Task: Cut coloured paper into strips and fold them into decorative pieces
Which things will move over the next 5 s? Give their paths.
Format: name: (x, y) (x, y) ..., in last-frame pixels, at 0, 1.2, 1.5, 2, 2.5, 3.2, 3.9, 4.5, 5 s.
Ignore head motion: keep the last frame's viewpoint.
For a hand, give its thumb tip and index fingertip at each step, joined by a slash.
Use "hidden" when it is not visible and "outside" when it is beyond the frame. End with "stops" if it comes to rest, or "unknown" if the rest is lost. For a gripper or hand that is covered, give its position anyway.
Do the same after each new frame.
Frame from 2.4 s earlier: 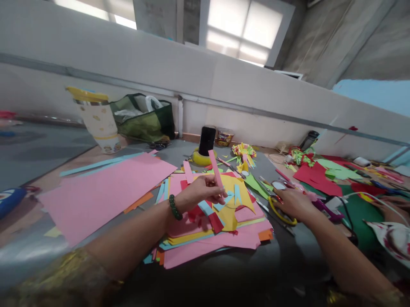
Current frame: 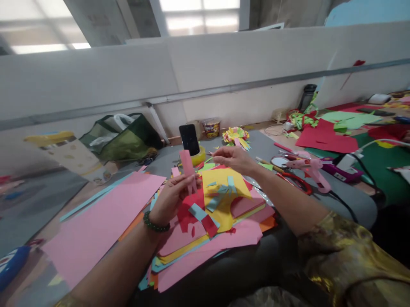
left hand: (199, 177)/(198, 178) (201, 179)/(199, 187) (202, 180)/(199, 189) (202, 179)/(201, 186) (201, 178)/(200, 183) (200, 178)/(199, 185) (200, 178)/(198, 188) (200, 178)/(198, 186) (198, 178)/(199, 182)
right hand: (209, 166)/(209, 165) (216, 179)/(215, 180) (215, 182)/(215, 184) (227, 186)/(225, 189) (221, 193)/(210, 199) (216, 193)/(213, 193) (216, 186)/(208, 183) (218, 179)/(216, 182) (265, 240)/(269, 255)

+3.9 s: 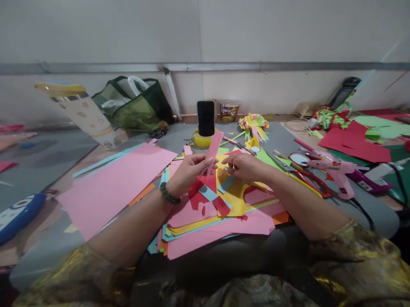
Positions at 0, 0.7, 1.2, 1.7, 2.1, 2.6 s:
pink notched paper strip: (212, 152) (212, 153) (209, 154) (219, 161) (223, 164) (224, 167)
left hand: (220, 158)/(215, 168) (219, 158)/(215, 167) (217, 158)/(216, 163) (226, 167)/(225, 172) (228, 170)/(214, 186) (231, 174)/(226, 182)
right hand: (229, 171)/(220, 167) (232, 165)/(228, 167) (282, 233)/(284, 247) (322, 250)/(315, 237) (223, 151)/(221, 141) (226, 159)/(227, 146)

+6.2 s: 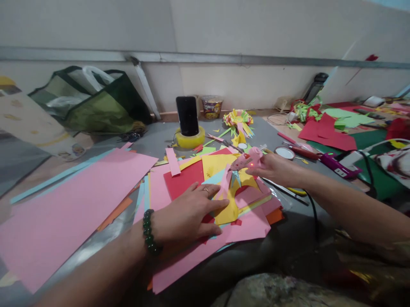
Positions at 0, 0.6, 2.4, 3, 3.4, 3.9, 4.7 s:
pink hot glue gun: (249, 161) (245, 174) (330, 149) (330, 163) (337, 166) stops
left hand: (220, 230)/(227, 213) (222, 231)/(231, 210) (220, 231)/(228, 210) (220, 227)/(227, 209) (220, 230)/(228, 208) (224, 232)/(228, 210) (214, 172)/(212, 183)
right hand: (242, 170)/(252, 174) (242, 182)/(270, 185) (296, 159)/(309, 173) (306, 163)/(332, 177) (291, 176)/(293, 180) (230, 161)/(229, 160) (227, 157)/(229, 149)

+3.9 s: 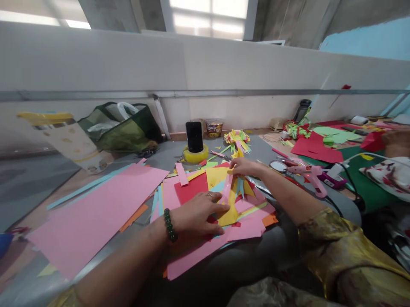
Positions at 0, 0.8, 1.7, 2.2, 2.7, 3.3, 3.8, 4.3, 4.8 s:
pink notched paper strip: (227, 189) (226, 189) (205, 172) (203, 171) (201, 168) (202, 168) (211, 175) stops
light blue notched paper strip: (240, 187) (240, 187) (241, 187) (239, 186) (241, 187) (221, 174) (215, 177) stops
left hand: (226, 234)/(229, 216) (217, 181)/(215, 190) (206, 171)/(203, 176) (206, 171)/(203, 176) (203, 167)/(199, 173) (203, 168)/(203, 173) (212, 177)/(213, 183) stops
right hand: (230, 174)/(229, 172) (227, 169)/(228, 163) (237, 183)/(245, 179) (237, 183)/(237, 176) (236, 186)/(250, 184) (220, 174)/(228, 176) (209, 177)/(222, 181) stops

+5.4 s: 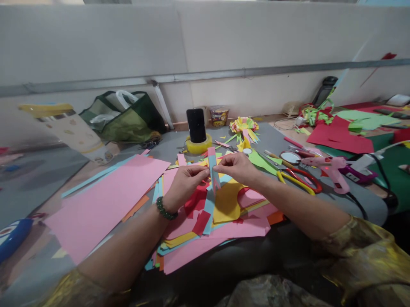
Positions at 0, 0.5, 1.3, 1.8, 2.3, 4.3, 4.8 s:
pink notched paper strip: (214, 169) (214, 169) (214, 170) (216, 172) (214, 174) (202, 178) (200, 172)
light blue notched paper strip: (214, 170) (214, 170) (215, 171) (217, 172) (215, 175) (203, 178) (201, 171)
left hand: (213, 171)/(213, 177) (213, 171)/(214, 177) (214, 171)/(213, 179) (217, 173)/(216, 180) (221, 175)/(215, 184) (213, 168)/(207, 171) (209, 165)/(202, 165)
right hand: (207, 167)/(224, 173) (208, 166)/(225, 173) (212, 167)/(224, 172) (213, 167)/(219, 157) (211, 166)/(217, 156) unknown

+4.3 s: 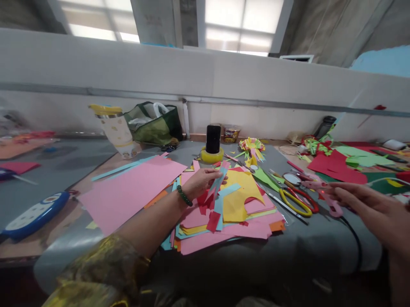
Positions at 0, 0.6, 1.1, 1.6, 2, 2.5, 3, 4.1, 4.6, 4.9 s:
yellow-handled scissors: (286, 195) (286, 195) (286, 195) (286, 195) (286, 195) (286, 195) (286, 195) hidden (276, 219) (274, 219)
pink notched paper strip: (218, 181) (217, 175) (218, 178) (217, 175) (215, 175) (216, 180) (213, 182) (218, 187) (220, 195) (219, 195)
light blue notched paper strip: (218, 181) (218, 175) (218, 177) (218, 175) (216, 175) (216, 181) (213, 183) (218, 188) (220, 195) (219, 195)
left hand: (228, 174)/(223, 176) (226, 171)/(220, 171) (228, 173)/(222, 172) (225, 171)/(221, 172) (222, 171)/(219, 169) (222, 174)/(221, 174) (222, 173)/(222, 174) (234, 177)/(229, 182) (239, 186)/(236, 190) (239, 188)/(236, 191)

